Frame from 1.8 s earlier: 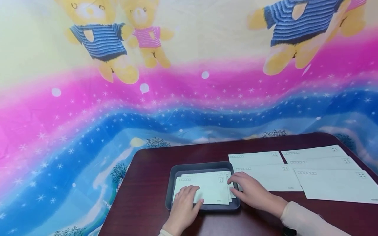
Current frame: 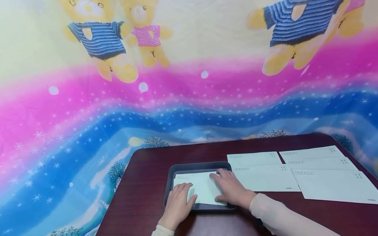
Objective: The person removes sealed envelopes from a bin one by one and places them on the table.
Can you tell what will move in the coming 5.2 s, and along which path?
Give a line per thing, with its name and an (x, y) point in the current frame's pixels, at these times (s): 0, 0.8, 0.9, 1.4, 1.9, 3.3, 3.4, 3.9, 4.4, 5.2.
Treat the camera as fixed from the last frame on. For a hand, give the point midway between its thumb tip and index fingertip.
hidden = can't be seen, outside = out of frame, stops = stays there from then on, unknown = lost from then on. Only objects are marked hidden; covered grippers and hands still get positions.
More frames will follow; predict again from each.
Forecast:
pale green envelope: (200, 189) (201, 187) (201, 187) (200, 184) (202, 181) (214, 182) (215, 182) (221, 184) (228, 184) (240, 182)
left hand: (195, 190) (193, 188) (193, 187) (191, 183) (191, 181) (193, 183) (193, 183) (196, 185) (199, 186) (203, 188)
right hand: (214, 188) (214, 177) (213, 176) (211, 174) (214, 171) (229, 171) (231, 171) (237, 171) (244, 172) (257, 172)

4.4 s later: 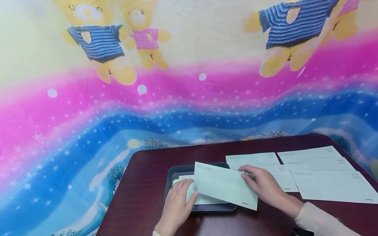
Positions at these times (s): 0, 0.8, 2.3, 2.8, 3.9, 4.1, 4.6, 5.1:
pale green envelope: (226, 185) (237, 183) (265, 186) (273, 187) (275, 196) (274, 196) (270, 194) (269, 194)
left hand: (197, 187) (201, 189) (213, 195) (213, 195) (216, 195) (217, 195) stops
right hand: (242, 173) (255, 172) (285, 174) (294, 175) (290, 182) (289, 182) (283, 180) (280, 180)

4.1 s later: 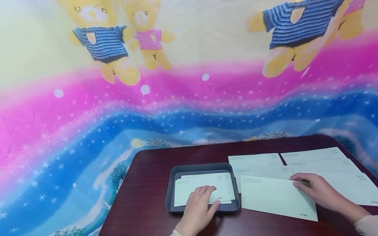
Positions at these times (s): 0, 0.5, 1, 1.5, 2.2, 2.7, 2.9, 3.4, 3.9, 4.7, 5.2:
left hand: (220, 196) (221, 195) (221, 195) (222, 192) (222, 192) (221, 192) (220, 192) (217, 192) (213, 192) (205, 193) (202, 193)
right hand: (292, 183) (286, 181) (284, 181) (282, 181) (280, 183) (278, 179) (275, 179) (266, 181) (258, 185) (242, 189) (236, 191)

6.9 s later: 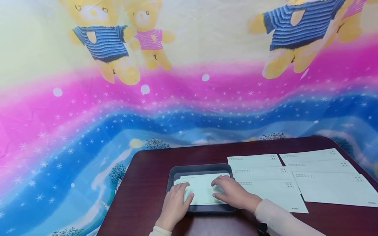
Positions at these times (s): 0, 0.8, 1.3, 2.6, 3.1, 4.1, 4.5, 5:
pale green envelope: (201, 190) (201, 190) (202, 189) (202, 189) (202, 182) (202, 178) (205, 179) (208, 180)
right hand: (214, 191) (213, 189) (213, 188) (212, 176) (212, 172) (214, 168) (217, 168) (222, 169)

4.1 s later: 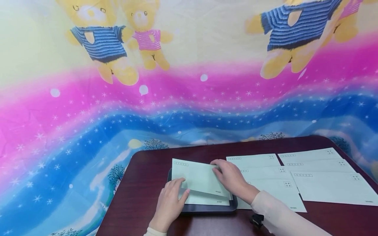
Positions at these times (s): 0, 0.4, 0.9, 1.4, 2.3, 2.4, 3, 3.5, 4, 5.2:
pale green envelope: (201, 178) (203, 179) (207, 179) (211, 181) (218, 185) (220, 186) (228, 190) (235, 193) (243, 194) (260, 198)
left hand: (189, 186) (189, 186) (190, 185) (191, 186) (193, 188) (194, 188) (197, 190) (200, 192) (205, 194) (210, 197)
right hand: (213, 168) (216, 168) (221, 169) (225, 170) (235, 174) (236, 174) (242, 176) (248, 178) (257, 181) (275, 185)

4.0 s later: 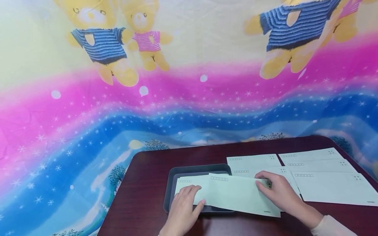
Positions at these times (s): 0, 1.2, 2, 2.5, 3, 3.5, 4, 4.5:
pale green envelope: (243, 195) (260, 198) (271, 207) (279, 208) (286, 207) (293, 206) (300, 205) (307, 204)
left hand: (205, 195) (210, 198) (216, 200) unknown
right hand: (257, 181) (275, 185) (284, 191) (291, 193) (297, 193) (305, 190) (312, 189) (320, 189)

